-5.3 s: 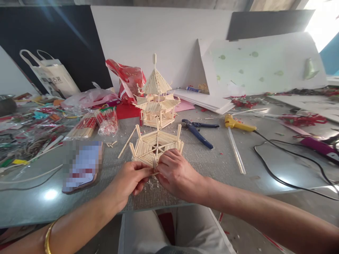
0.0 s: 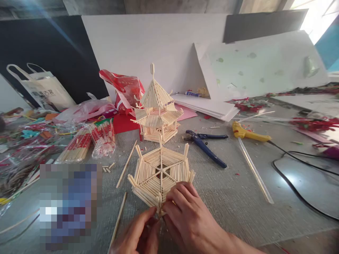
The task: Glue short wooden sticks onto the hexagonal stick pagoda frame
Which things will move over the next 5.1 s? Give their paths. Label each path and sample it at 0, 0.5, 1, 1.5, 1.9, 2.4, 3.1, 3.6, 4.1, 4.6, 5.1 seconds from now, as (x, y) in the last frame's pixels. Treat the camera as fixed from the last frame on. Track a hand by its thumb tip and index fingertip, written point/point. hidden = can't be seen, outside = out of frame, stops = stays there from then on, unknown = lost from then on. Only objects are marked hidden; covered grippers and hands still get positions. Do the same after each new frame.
right hand: (166, 210)/(167, 217) (167, 206)/(168, 215) (164, 212)/(167, 219) (163, 217)/(167, 216) (164, 221)/(165, 215) (163, 218)/(168, 217) (178, 232)/(178, 231) (180, 228)/(174, 226) (179, 225)/(177, 223) (179, 230)/(172, 227) (185, 225)/(181, 224)

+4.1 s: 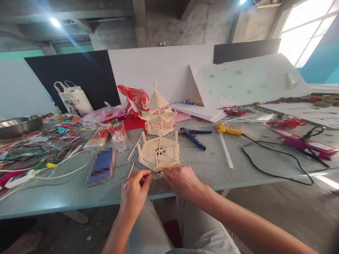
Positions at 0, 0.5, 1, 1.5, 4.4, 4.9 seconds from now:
short wooden stick: hidden hidden hidden (179, 191) (171, 178) (175, 176)
left hand: (150, 176)/(152, 175) (148, 181)/(149, 179) (150, 184)/(152, 182) (182, 197)/(181, 197) (172, 179)/(171, 183) (177, 178)/(174, 179)
right hand: (169, 176)/(168, 177) (168, 178)/(165, 178) (172, 175)/(170, 177) (181, 185)/(181, 192) unknown

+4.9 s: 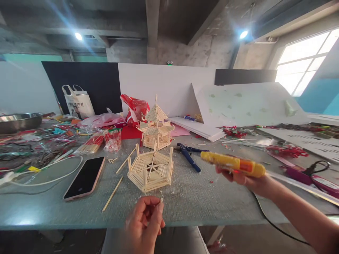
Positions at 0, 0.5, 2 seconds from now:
short wooden stick: (162, 200) (172, 197) (168, 194)
left hand: (163, 204)/(160, 204) (173, 198)/(170, 200) (171, 193)/(166, 199)

